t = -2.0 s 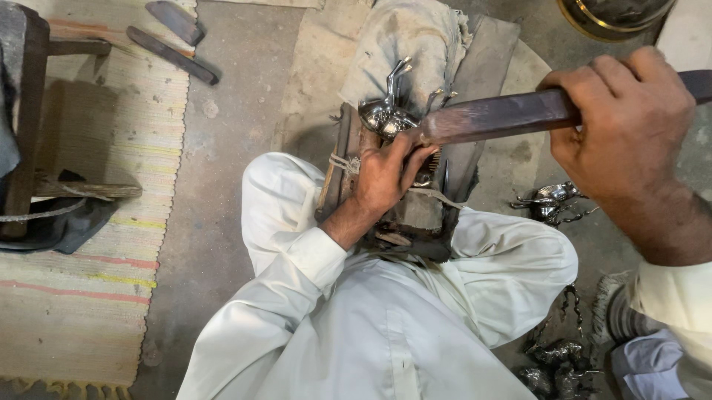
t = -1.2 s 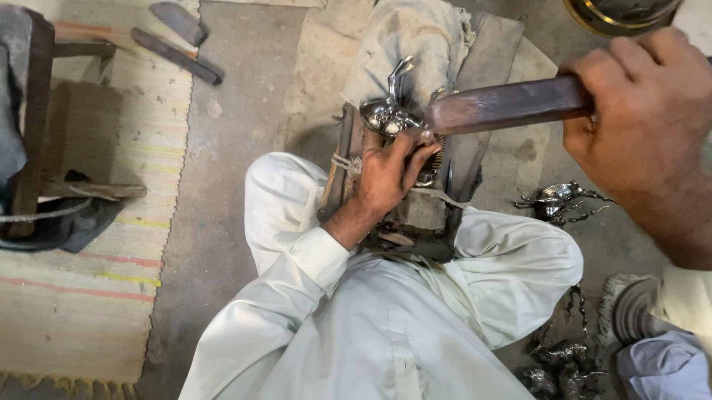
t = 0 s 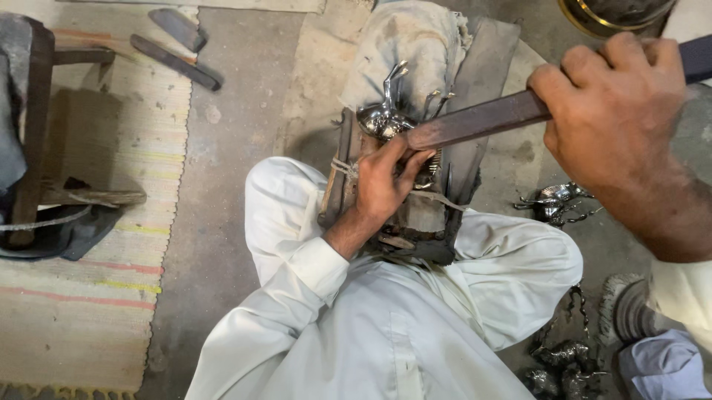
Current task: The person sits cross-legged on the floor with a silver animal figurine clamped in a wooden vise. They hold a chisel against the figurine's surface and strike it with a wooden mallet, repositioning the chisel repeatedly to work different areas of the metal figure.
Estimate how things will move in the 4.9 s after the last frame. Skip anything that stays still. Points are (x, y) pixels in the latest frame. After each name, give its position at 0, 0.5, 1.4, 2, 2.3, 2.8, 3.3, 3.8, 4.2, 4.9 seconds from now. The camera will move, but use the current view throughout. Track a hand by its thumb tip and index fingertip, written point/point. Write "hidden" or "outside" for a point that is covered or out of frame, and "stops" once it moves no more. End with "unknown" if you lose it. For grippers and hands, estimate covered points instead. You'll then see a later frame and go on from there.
dark wooden mallet bar: (565, 98) (559, 88) (569, 73) (565, 84) (561, 81) (565, 75) (557, 88) stops
left hand: (427, 151)/(413, 144) (424, 149)/(410, 143) (427, 147)/(414, 132) (428, 150)/(415, 136) (426, 151)/(413, 133) (427, 148)/(412, 137) (425, 152)/(411, 137) (425, 151)/(410, 133) stops
right hand: (564, 108)/(557, 89) (561, 98)/(550, 81) (565, 98)/(558, 75) (558, 93)/(546, 73) (556, 97)/(544, 73) (553, 92)/(552, 75) (547, 97)/(538, 78) (546, 91)/(540, 70) (544, 99)/(530, 64) (546, 99)/(533, 72)

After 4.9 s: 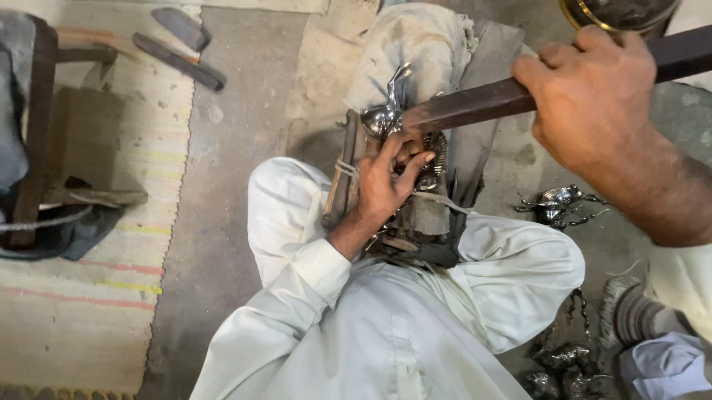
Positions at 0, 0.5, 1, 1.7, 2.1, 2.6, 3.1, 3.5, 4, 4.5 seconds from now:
dark wooden mallet bar: (561, 87) (568, 82) (555, 78) (548, 104) (576, 115) (589, 88) (582, 133) (543, 131) (556, 119) (576, 88)
small orange-brown chisel: hidden hidden (422, 136) (437, 142) (439, 140) (440, 140) (441, 141) (438, 126) stops
left hand: (429, 154)/(414, 131) (430, 156)/(416, 133) (431, 158)/(420, 131) (437, 158)/(438, 126) (438, 155)/(439, 126) (440, 156)/(440, 125) (437, 152)/(441, 121) (438, 142)/(439, 111) stops
right hand: (550, 103)/(538, 76) (548, 107)/(538, 79) (552, 106)/(547, 83) (534, 124)/(543, 103) (558, 132)/(562, 112) (556, 120)/(571, 100) (564, 139)/(567, 126) (524, 151)/(537, 137) (541, 127)/(553, 115) (561, 115)/(574, 98)

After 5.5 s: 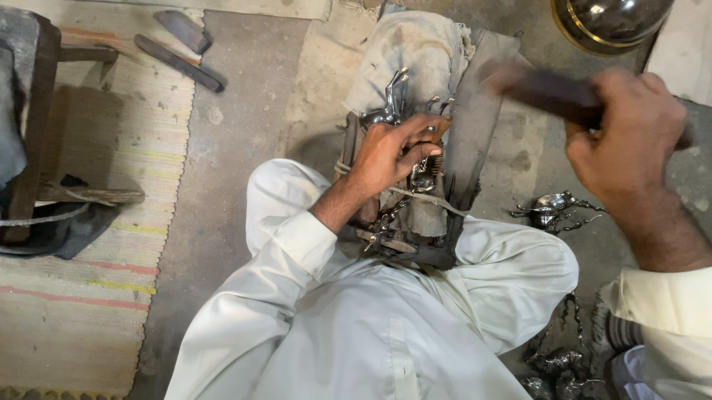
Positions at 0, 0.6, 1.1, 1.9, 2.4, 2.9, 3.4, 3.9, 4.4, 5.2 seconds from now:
dark wooden mallet bar: (585, 104) (569, 111) (566, 90) (561, 73) (566, 88) (562, 91) (558, 93) (564, 88) (555, 121) (492, 202)
small orange-brown chisel: (437, 133) (418, 137) (420, 136) (423, 135) (420, 139) (417, 140) (420, 141) (421, 140) (380, 125) (394, 110)
left hand: (436, 151)/(442, 116) (426, 154)/(418, 125) (429, 153)/(418, 126) (428, 153)/(420, 122) (426, 157)/(414, 129) (426, 158)/(415, 131) (427, 158)/(416, 129) (425, 157)/(419, 128) (396, 139)/(385, 114) (403, 130)/(396, 102)
right hand: (581, 121)/(589, 110) (549, 118)/(547, 99) (559, 98)/(551, 74) (540, 90)/(559, 68) (556, 102)/(544, 73) (559, 98)/(545, 75) (549, 95)/(533, 71) (559, 107)/(550, 79) (541, 142)/(554, 122) (468, 214)/(475, 203)

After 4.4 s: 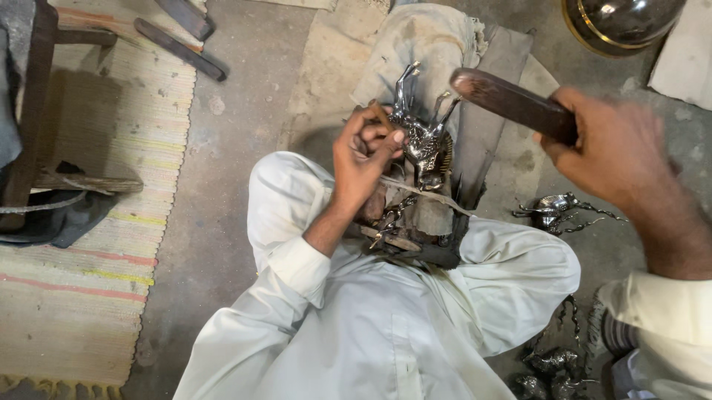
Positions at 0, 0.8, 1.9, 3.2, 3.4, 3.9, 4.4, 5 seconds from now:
dark wooden mallet bar: (562, 122) (494, 201) (456, 184) (495, 203) (494, 206) (504, 208) (531, 171) (561, 85)
small orange-brown chisel: (385, 120) (399, 105) hidden (396, 207) (399, 193) (427, 118) (457, 123) (455, 122)
silver animal figurine: (417, 137) (417, 137) (417, 137) (438, 152) (441, 151) (449, 163) stops
left hand: (400, 135)/(390, 109) (408, 126)/(402, 97) (389, 194)/(362, 148) (409, 224)/(405, 191) (398, 207)/(400, 172) (437, 140)/(432, 117) (466, 141)/(451, 119) (464, 140)/(449, 118)
right hand: (547, 142)/(560, 123) (469, 212)/(476, 202) (419, 201)/(445, 183) (475, 200)/(474, 190) (487, 198)/(474, 192) (498, 208)/(486, 194) (516, 192)/(513, 168) (540, 115)/(562, 71)

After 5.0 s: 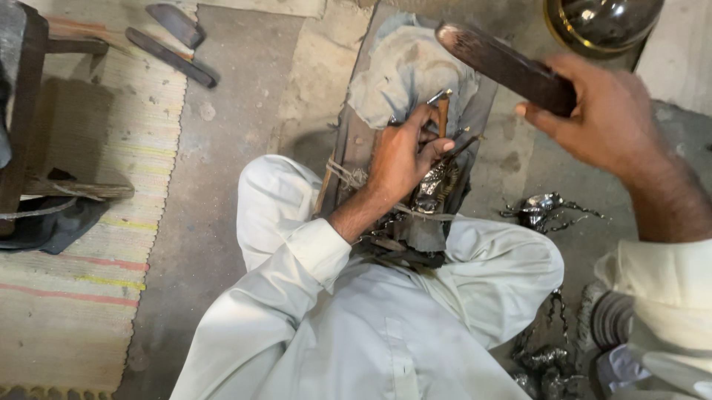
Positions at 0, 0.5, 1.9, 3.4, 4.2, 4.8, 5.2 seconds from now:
dark wooden mallet bar: (543, 87) (570, 87) (580, 63) (572, 71) (581, 85) (588, 97) (583, 87)
right hand: (524, 116)/(543, 73) (550, 108)/(536, 69) (567, 104)/(572, 73) (569, 107)/(570, 73) (569, 106)/(575, 69) (573, 116)/(579, 87) (575, 106)/(596, 78)

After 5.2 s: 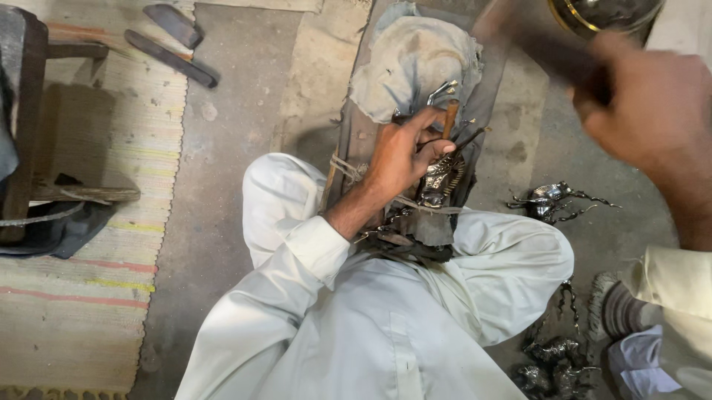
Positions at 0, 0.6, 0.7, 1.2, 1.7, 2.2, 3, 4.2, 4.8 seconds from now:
dark wooden mallet bar: (590, 73) (604, 75) (584, 107) (588, 111) (593, 113) (586, 125) (580, 125) (583, 138) (582, 146)
small orange-brown chisel: (448, 126) (452, 127) (451, 127) (453, 130) (454, 134) (449, 136) (454, 137) (453, 143) (449, 148)
left hand: (451, 146)/(442, 115) (451, 147)/(449, 118) (452, 147)/(449, 117) (452, 149)/(451, 119) (452, 152)/(453, 121) (449, 155)/(450, 128) (450, 154)/(450, 126) (438, 156)/(451, 132) (436, 160)/(447, 138)
right hand: (582, 93)/(603, 63) (579, 113)/(589, 83) (584, 120)/(587, 90) (585, 130)/(589, 100) (582, 125)/(591, 106) (569, 136)/(583, 116) (571, 123)/(583, 115) (583, 145)/(591, 131) (587, 152)/(590, 141)

